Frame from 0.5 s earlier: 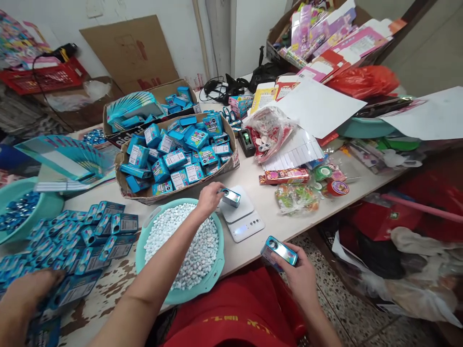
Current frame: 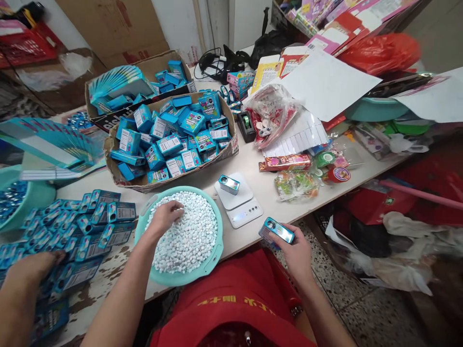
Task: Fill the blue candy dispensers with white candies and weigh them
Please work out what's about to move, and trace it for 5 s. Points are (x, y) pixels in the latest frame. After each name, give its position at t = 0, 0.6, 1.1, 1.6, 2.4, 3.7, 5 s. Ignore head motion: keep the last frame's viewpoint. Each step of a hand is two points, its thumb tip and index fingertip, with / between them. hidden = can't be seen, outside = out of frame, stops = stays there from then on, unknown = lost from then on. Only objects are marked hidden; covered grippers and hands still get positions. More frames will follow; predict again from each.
blue candy dispenser: (229, 183) (229, 183) (229, 183) (231, 183) (128, 217) (118, 221) (118, 221)
blue candy dispenser: (278, 231) (282, 230) (282, 228) (277, 235) (254, 216) (181, 231) (232, 185)
left hand: (184, 210)/(183, 209) (224, 182)/(225, 181) (202, 177)/(200, 178) (221, 187)/(223, 181) (128, 222)/(125, 226) (145, 206)/(151, 219) (169, 156)/(167, 139)
right hand: (272, 231)/(279, 225) (277, 230)/(283, 225) (276, 228)/(284, 223) (270, 234)/(278, 229) (248, 220)/(256, 209) (178, 236)/(176, 226) (226, 187)/(232, 180)

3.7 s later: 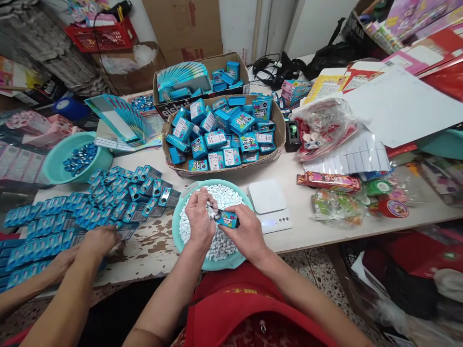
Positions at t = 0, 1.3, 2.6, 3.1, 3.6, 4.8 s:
blue candy dispenser: (227, 219) (274, 189) stops
blue candy dispenser: hidden (211, 137) (275, 232) (274, 250) (237, 224) (227, 215)
left hand: (208, 188)/(208, 200) (215, 148)/(216, 133) (221, 201)/(223, 204) (225, 204)/(216, 201) (210, 198)/(209, 200) (208, 184)/(213, 188)
right hand: (223, 222)/(224, 213) (269, 190)/(274, 185) (270, 238)/(275, 225) (270, 250)/(275, 246) (230, 230)/(236, 219) (218, 219)/(223, 208)

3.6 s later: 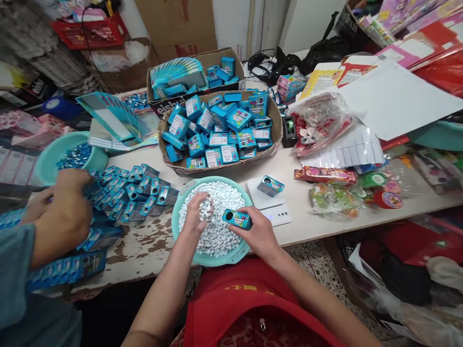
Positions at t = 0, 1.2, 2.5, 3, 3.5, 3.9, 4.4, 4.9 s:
blue candy dispenser: (237, 219) (226, 211) (240, 217) (246, 221) (219, 219) (222, 215) (225, 218) (230, 214)
left hand: (209, 194)/(207, 197) (206, 180)/(211, 184) (222, 186)/(224, 185) (217, 194)/(215, 199) (198, 192)/(199, 198) (206, 186)/(206, 192) (200, 182)/(204, 194) (216, 181)/(217, 195)
right hand: (230, 225)/(236, 214) (217, 215)/(222, 204) (232, 224)/(239, 209) (238, 225)/(246, 215) (213, 224)/(217, 212) (214, 220)/(219, 209) (216, 222)/(221, 210) (221, 222)/(226, 208)

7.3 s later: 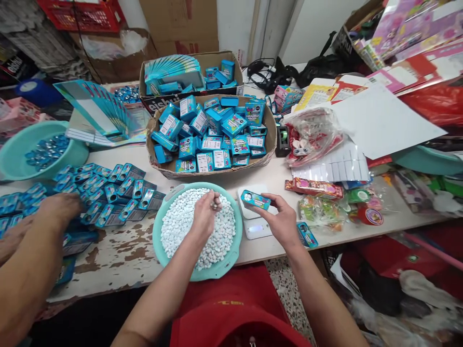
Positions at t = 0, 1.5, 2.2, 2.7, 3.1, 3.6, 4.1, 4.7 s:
blue candy dispenser: (255, 200) (261, 198) (139, 217) stops
blue candy dispenser: (306, 234) (306, 234) (269, 203) (262, 200) (262, 200) (262, 200) (263, 200) (266, 202)
left hand: (216, 192)/(220, 196) (261, 205)/(265, 191) (141, 221)/(134, 218) (186, 204)/(185, 197) (225, 201)/(225, 199) (248, 188)/(249, 187) (253, 182)/(253, 184) (220, 203)/(215, 207)
right hand: (254, 205)/(259, 195) (311, 244)/(327, 241) (266, 205)/(272, 200) (295, 220)/(295, 214) (302, 233)/(299, 229) (283, 231)/(288, 225) (259, 210)/(274, 196) (261, 205)/(267, 198)

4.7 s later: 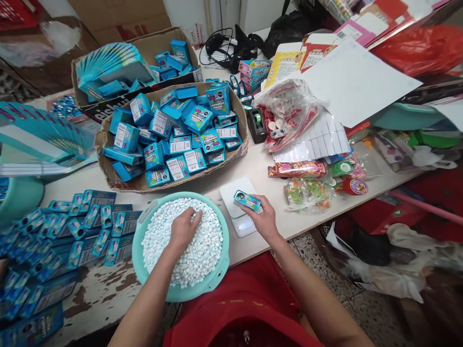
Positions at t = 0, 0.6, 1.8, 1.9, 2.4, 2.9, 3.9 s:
blue candy dispenser: (247, 201) (232, 224) (245, 200) stops
left hand: (200, 212)/(196, 217) (208, 192)/(214, 210) (204, 201)/(204, 204) (207, 200)/(207, 203) (216, 195)/(214, 194) (225, 196)/(226, 189) (229, 201)/(233, 202)
right hand: (242, 206)/(248, 197) (227, 226)/(229, 214) (281, 213)/(281, 206) (284, 217)/(286, 211) (283, 226)/(285, 221) (282, 230)/(283, 225) (276, 222)/(277, 217)

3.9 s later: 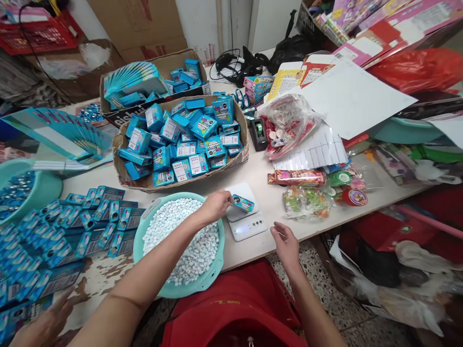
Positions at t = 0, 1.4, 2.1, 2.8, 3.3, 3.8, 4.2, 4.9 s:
blue candy dispenser: (242, 202) (247, 204) (128, 264) (123, 260) stops
teal basket of white candies: (179, 243) (179, 243) (191, 245) (191, 247) (195, 247) (190, 248) stops
left hand: (227, 203)/(231, 204) (244, 207)/(251, 199) (122, 277)/(119, 268) (158, 272)/(142, 266) (153, 273)/(139, 276) (106, 268)/(90, 265) (232, 264)/(226, 244) (209, 245)/(204, 230)
right hand: (273, 228)/(274, 223) (272, 239)/(273, 235) (218, 227)/(225, 221) (220, 226)/(223, 222) (223, 228)/(223, 226) (250, 249)/(249, 250) (238, 248)/(228, 240) (237, 228)/(229, 223)

